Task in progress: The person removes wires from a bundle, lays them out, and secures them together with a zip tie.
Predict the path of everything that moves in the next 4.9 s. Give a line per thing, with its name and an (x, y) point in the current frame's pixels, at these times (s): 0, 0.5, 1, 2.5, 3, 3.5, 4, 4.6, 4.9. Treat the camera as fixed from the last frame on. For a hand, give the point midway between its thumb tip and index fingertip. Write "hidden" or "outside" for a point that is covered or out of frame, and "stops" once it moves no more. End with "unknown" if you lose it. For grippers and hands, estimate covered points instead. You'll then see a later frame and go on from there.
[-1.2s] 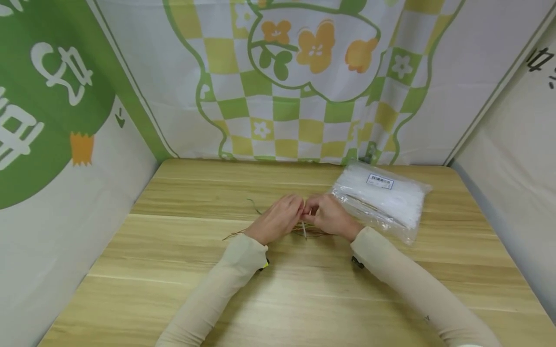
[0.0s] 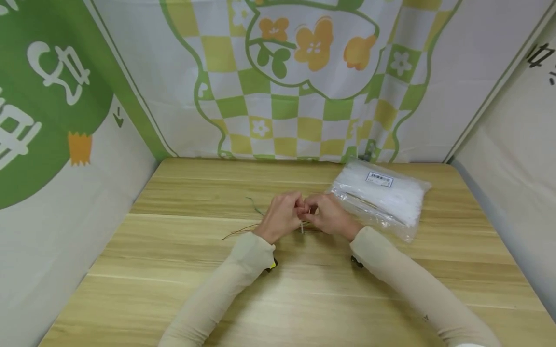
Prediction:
white zip tie: (302, 223) (305, 220) (306, 217) (303, 216) (302, 217) (304, 218) (303, 206) (300, 193) (297, 200)
left hand: (293, 209) (295, 209) (301, 213) (289, 205) (291, 206) (292, 215) (291, 226) (286, 219) (281, 221)
right hand: (295, 215) (298, 217) (298, 217) (299, 226) (299, 229) (299, 230) (300, 226) (301, 218) (301, 220)

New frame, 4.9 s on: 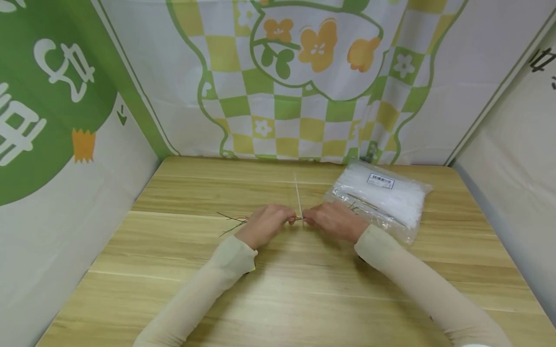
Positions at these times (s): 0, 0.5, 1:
left hand: (282, 221) (264, 223) (259, 226)
right hand: (302, 221) (312, 222) (321, 223)

